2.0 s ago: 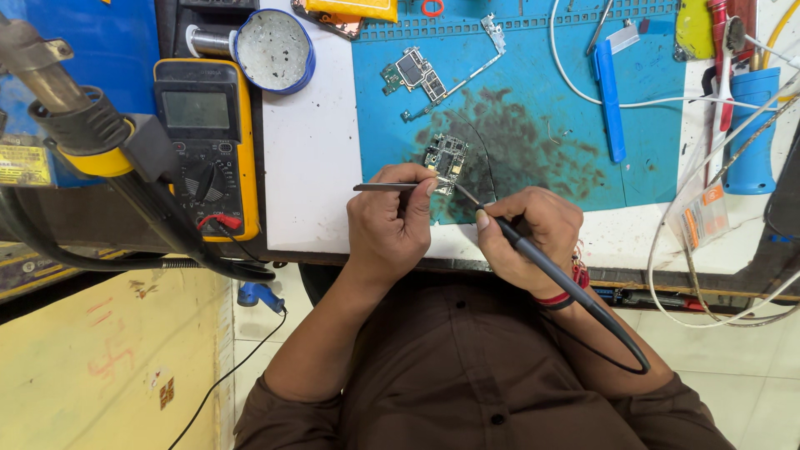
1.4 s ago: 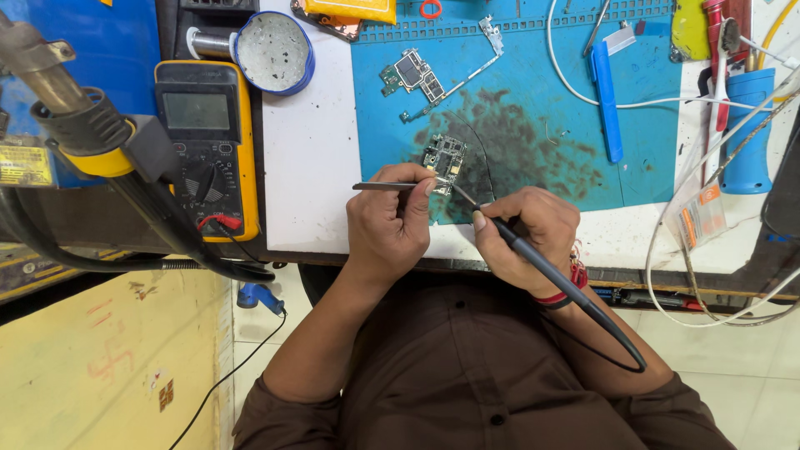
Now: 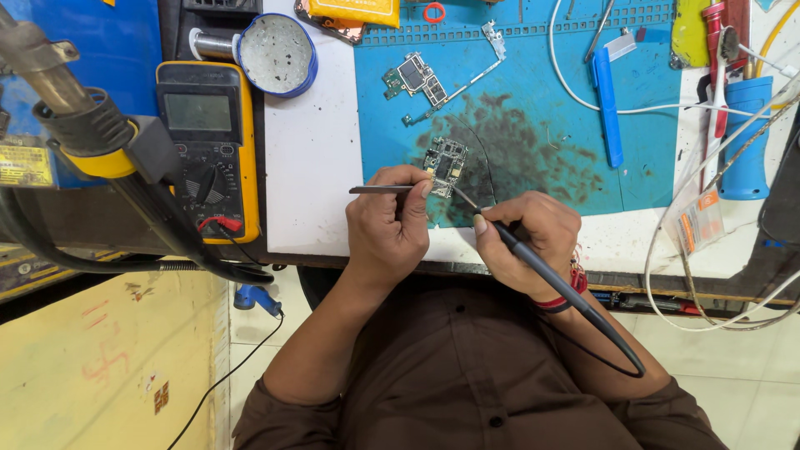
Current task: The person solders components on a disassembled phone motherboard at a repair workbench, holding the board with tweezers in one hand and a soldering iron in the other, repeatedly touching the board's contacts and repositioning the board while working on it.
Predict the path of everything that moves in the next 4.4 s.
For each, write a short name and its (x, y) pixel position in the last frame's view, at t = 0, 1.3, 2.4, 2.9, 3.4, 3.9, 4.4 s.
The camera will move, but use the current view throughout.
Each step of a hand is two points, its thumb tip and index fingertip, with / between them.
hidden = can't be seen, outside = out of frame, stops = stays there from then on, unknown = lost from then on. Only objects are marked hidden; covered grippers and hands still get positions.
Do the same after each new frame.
soldering iron: (524, 251) (540, 239) (526, 242) stops
right hand: (480, 219)/(492, 218) (498, 211)/(501, 203) (482, 212)/(487, 210) stops

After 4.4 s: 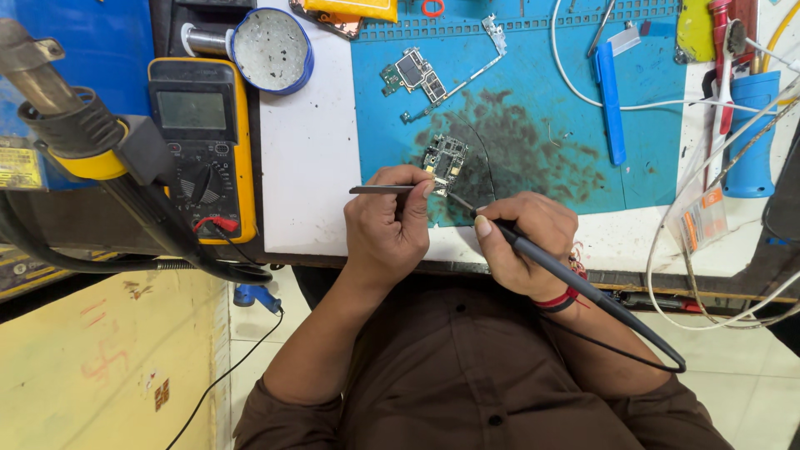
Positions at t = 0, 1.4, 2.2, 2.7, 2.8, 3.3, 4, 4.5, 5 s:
metal tweezers: (391, 189) (250, 106) (274, 147) (377, 183) (379, 181) (391, 185) (392, 184) (385, 182) (385, 183)
soldering iron: (528, 247) (495, 210) (549, 206) (534, 248) (536, 251) (533, 258) (528, 258) (523, 258) (521, 257)
small dark phone motherboard: (444, 161) (460, 165) stops
left hand: (430, 179)/(425, 176) (277, 79)/(270, 66) (313, 123)/(311, 122) (421, 180)/(416, 176) (421, 183)/(417, 178) (432, 182)/(423, 177) (430, 181)/(423, 176) (425, 177)/(417, 173) (425, 177)/(416, 173)
right hand: (482, 215)/(488, 214) (445, 202)/(496, 144) (520, 177)/(540, 151) (496, 219)/(508, 209) (495, 220)/(505, 209) (489, 223)/(499, 220) (485, 222)/(493, 215) (477, 225)/(487, 218) (474, 226)/(486, 220)

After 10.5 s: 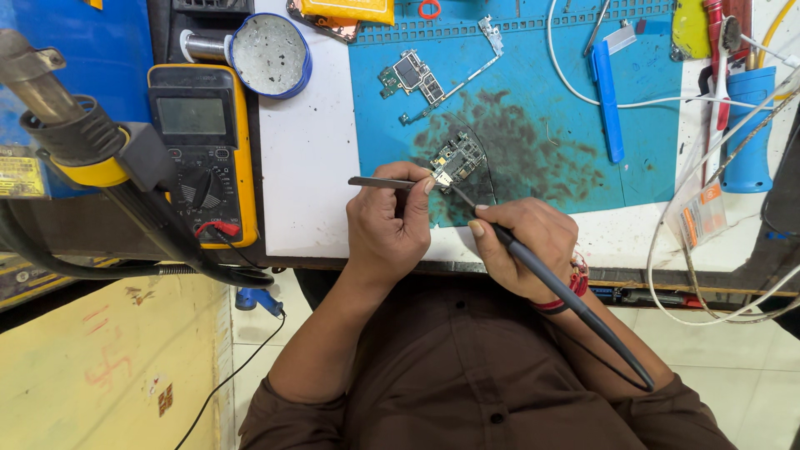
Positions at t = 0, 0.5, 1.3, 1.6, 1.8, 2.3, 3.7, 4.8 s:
soldering iron: (520, 251) (524, 250) (534, 245) (520, 227) (505, 222) (535, 247) stops
right hand: (472, 220)/(487, 212) (478, 215)/(490, 210) (485, 209)/(498, 206) (489, 195)/(495, 167) (480, 191)/(490, 160) (499, 213)/(506, 207) (495, 219)/(503, 210) (492, 224)/(500, 215)

